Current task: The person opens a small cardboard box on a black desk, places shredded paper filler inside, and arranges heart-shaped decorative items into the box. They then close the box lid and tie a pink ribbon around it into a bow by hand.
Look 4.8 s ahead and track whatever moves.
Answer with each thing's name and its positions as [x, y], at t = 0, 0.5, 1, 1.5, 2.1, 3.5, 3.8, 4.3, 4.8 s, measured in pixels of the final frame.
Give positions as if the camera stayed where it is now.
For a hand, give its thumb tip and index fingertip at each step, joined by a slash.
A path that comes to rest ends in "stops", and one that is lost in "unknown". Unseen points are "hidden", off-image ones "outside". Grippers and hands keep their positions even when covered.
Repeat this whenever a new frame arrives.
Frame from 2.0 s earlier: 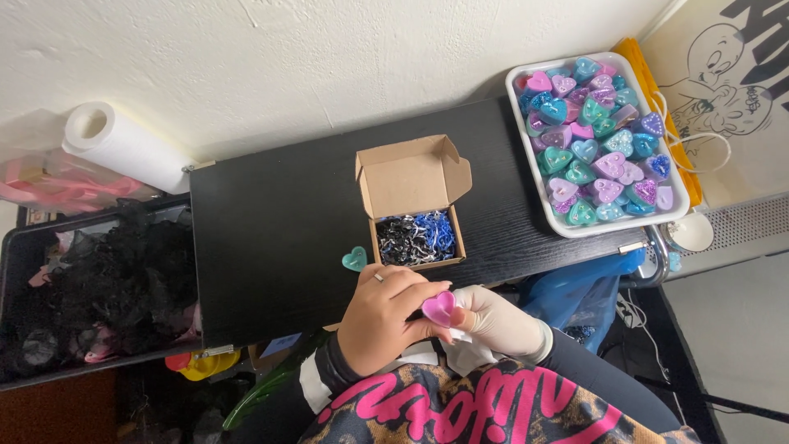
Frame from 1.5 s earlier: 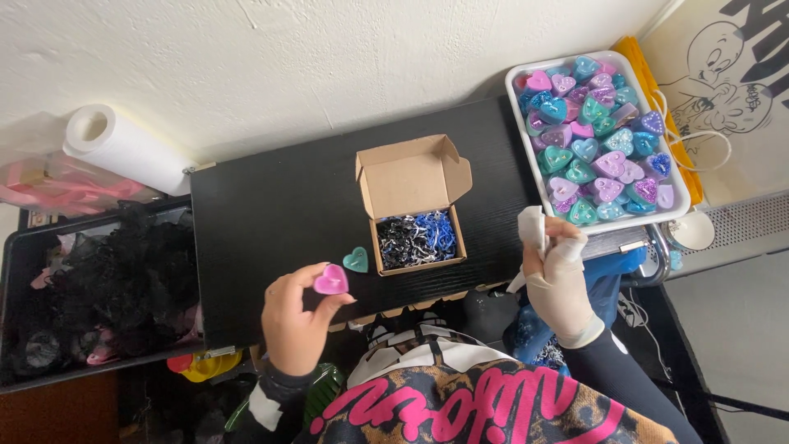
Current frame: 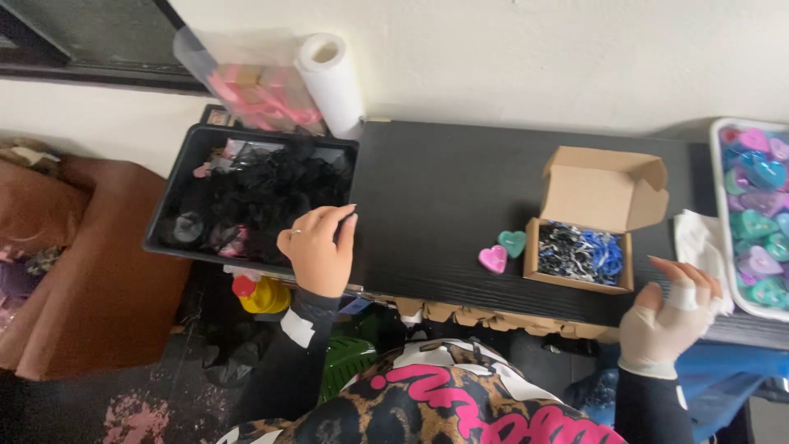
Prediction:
black mesh drawstring pouch: hidden hidden [274, 184] [289, 186] [511, 276] [595, 325] [597, 329] [579, 327] [568, 318]
left hand: [358, 221]/[352, 207] [287, 207]/[278, 207] [269, 200]/[255, 203] [280, 198]/[280, 203] [489, 302]/[482, 299] [594, 346]/[606, 318] [586, 346]/[602, 315] [596, 361]/[597, 314] [568, 337]/[584, 286]
right hand: [654, 295]/[654, 275] [634, 291]/[633, 271] [630, 287]/[632, 269] [641, 289]/[645, 275] [552, 306]/[536, 273] [651, 400]/[633, 376] [638, 364]/[630, 350] [586, 374]/[582, 346] [598, 373]/[587, 349]

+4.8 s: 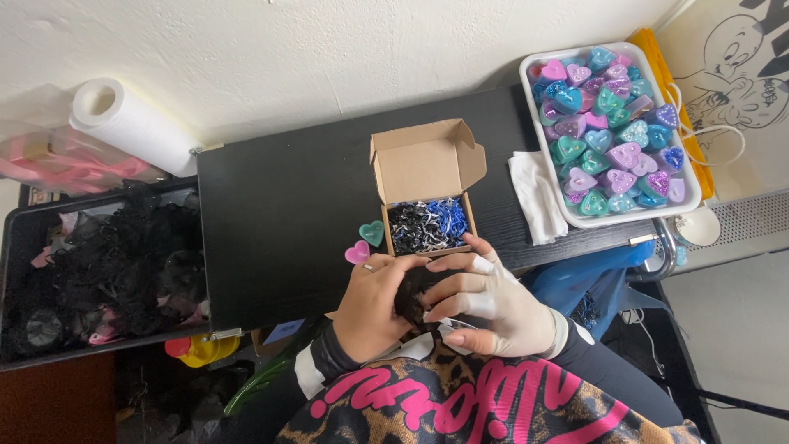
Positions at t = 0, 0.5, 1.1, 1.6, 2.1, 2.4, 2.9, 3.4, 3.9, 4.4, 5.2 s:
pink heart-shaped candle: [357, 253] hidden hidden [484, 278] [455, 280] [445, 271] [430, 279] [423, 271] [420, 267] [420, 269] [423, 275]
black mesh drawstring pouch: [417, 294] [297, 308] [347, 303] [433, 282] [431, 279] [427, 281] [429, 280] [422, 272] [420, 269] [422, 269] [426, 269]
left hand: [428, 309]/[424, 258] [330, 300]/[298, 281] [368, 304]/[349, 280] [437, 292]/[432, 265] [434, 291]/[429, 261] [441, 295]/[428, 263] [438, 298]/[423, 262] [430, 288]/[420, 246] [433, 278]/[418, 242] [437, 283]/[409, 237] [437, 285]/[425, 235]
right hand: [447, 338]/[436, 318] [377, 287]/[334, 258] [396, 276]/[371, 263] [481, 300]/[472, 262] [451, 302]/[451, 264] [439, 299]/[442, 256] [426, 309]/[426, 257] [423, 303]/[434, 266] [428, 278]/[440, 274] [447, 273]/[451, 269] [444, 269]/[444, 262]

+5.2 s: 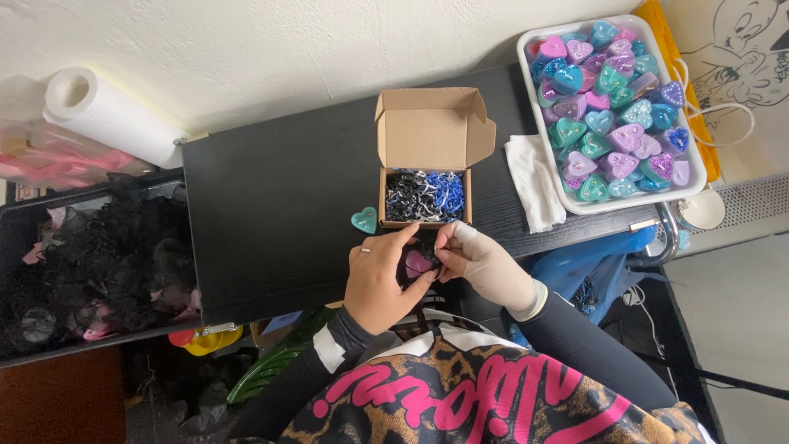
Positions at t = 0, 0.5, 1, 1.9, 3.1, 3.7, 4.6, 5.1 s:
pink heart-shaped candle: [417, 264] [414, 272] [424, 270] [421, 274] [417, 277] [425, 273] [429, 276] [433, 256]
black mesh drawstring pouch: [419, 259] [420, 267] [427, 265] [434, 267] [434, 268] [435, 270] [430, 275] [433, 256]
left hand: [430, 275]/[417, 224] [432, 280]/[427, 229] [441, 284]/[427, 226] [433, 285]/[443, 241] [432, 283]/[438, 244] [434, 287]/[433, 262] [446, 283]/[427, 244] [452, 284]/[416, 234]
right hand: [438, 258]/[438, 251] [432, 272]/[433, 246] [441, 269]/[453, 247] [475, 252]/[482, 229] [487, 247]/[483, 233] [456, 281]/[456, 264] [454, 277]/[440, 272] [440, 260]/[443, 249]

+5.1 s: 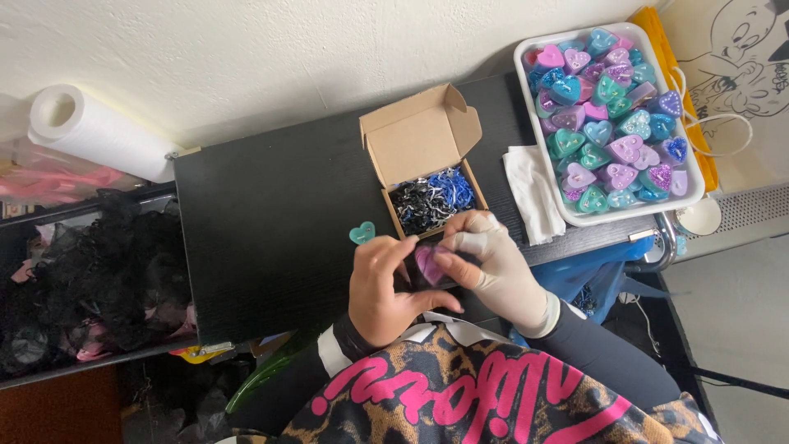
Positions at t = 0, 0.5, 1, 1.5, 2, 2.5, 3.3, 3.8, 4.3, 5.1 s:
pink heart-shaped candle: [430, 263] [412, 209] [415, 227] [418, 225] [411, 223] [415, 222] [416, 215] stops
teal heart-shaped candle: [362, 233] [362, 233] [362, 233] [362, 233] [362, 233] [362, 233] [356, 240] [449, 289] [451, 321] [505, 285]
black mesh drawstring pouch: [430, 263] [412, 209] [415, 227] [417, 226] [408, 225] [412, 226] [416, 219] stops
black mesh drawstring pouch: hidden hidden hidden hidden hidden hidden hidden hidden [404, 291] [449, 276]
small cardboard box with shredded filler: [423, 170] [423, 176] [434, 188] [429, 189] stops
left hand: [450, 291]/[412, 242] [405, 255]/[415, 236] [398, 261]/[410, 249] [408, 260]/[411, 248] [408, 265]/[410, 252] [377, 257]/[371, 241] [378, 253]/[353, 225] [454, 326]/[444, 259] [370, 266]/[385, 242] [420, 283]/[403, 240]
right hand: [437, 266]/[440, 255] [421, 210]/[427, 200] [423, 225]/[432, 217] [441, 225]/[413, 208] [420, 234]/[403, 211] [424, 233]/[413, 210] [456, 265]/[458, 232] [455, 310]/[428, 248] [453, 350]/[426, 310] [512, 311]/[479, 265]

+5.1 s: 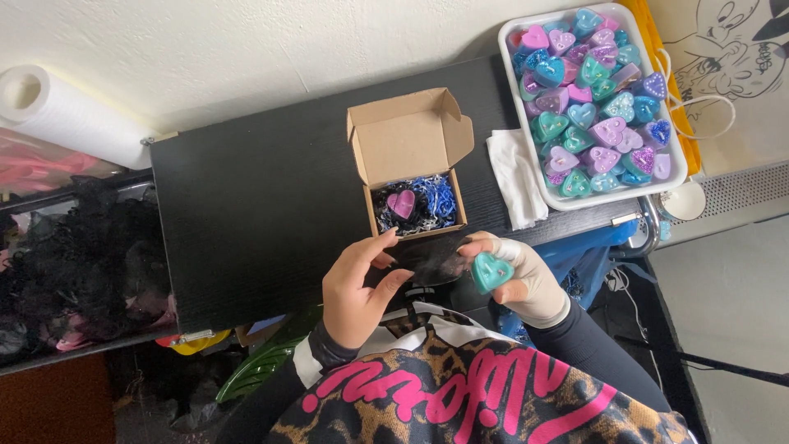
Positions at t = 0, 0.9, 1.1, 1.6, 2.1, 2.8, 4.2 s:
teal heart-shaped candle: [491, 271] [495, 283] [500, 267] [451, 291] [456, 288] [464, 262] hidden
black mesh drawstring pouch: [435, 264] [419, 271] [420, 286] [410, 313] [418, 283] [406, 272] [416, 263]
left hand: [406, 271]/[388, 228] [382, 264]/[382, 262] [396, 286]/[404, 287] [405, 286]/[410, 285] [404, 288]/[386, 225] [411, 287]/[421, 234] [415, 272]/[418, 218]
right hand: [498, 298]/[466, 253] [497, 316]/[466, 280] [506, 295]/[470, 265] [460, 316]/[431, 288] [446, 323]/[437, 275] [447, 294]/[441, 255] [411, 284]/[421, 251]

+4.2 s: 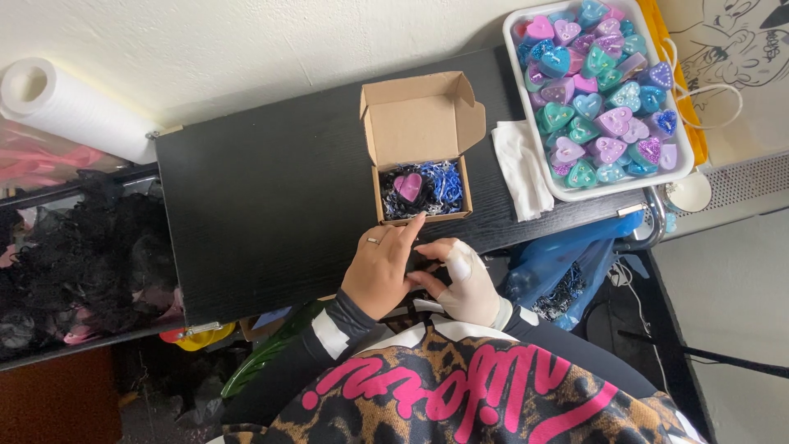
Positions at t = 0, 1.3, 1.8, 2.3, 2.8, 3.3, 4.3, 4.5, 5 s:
teal heart-shaped candle: hidden hidden [402, 258] [415, 260] [422, 267] [437, 284] [457, 222] [465, 203] [429, 216]
black mesh drawstring pouch: [418, 260] [423, 259] [414, 256] [427, 258] [422, 252] [438, 278] [457, 222] [465, 203] [429, 216]
small cardboard box with shredded filler: [419, 155] [419, 155] [419, 155] [419, 155] [419, 155] [419, 155] [419, 153] [419, 163] [407, 185]
left hand: [417, 269]/[420, 214] [422, 270]/[434, 233] [437, 284]/[404, 216] [435, 287]/[415, 223] [424, 279]/[403, 218] [426, 289]/[399, 218] [422, 235]/[405, 205] [409, 231]/[402, 219] [408, 253]/[405, 243]
right hand: [414, 281]/[423, 248] [437, 271]/[443, 262] [458, 270]/[470, 263] [459, 277]/[470, 253] [435, 257]/[447, 237] [446, 266]/[461, 261] [459, 227]/[459, 213] [466, 205]/[467, 190] [427, 217]/[431, 197]

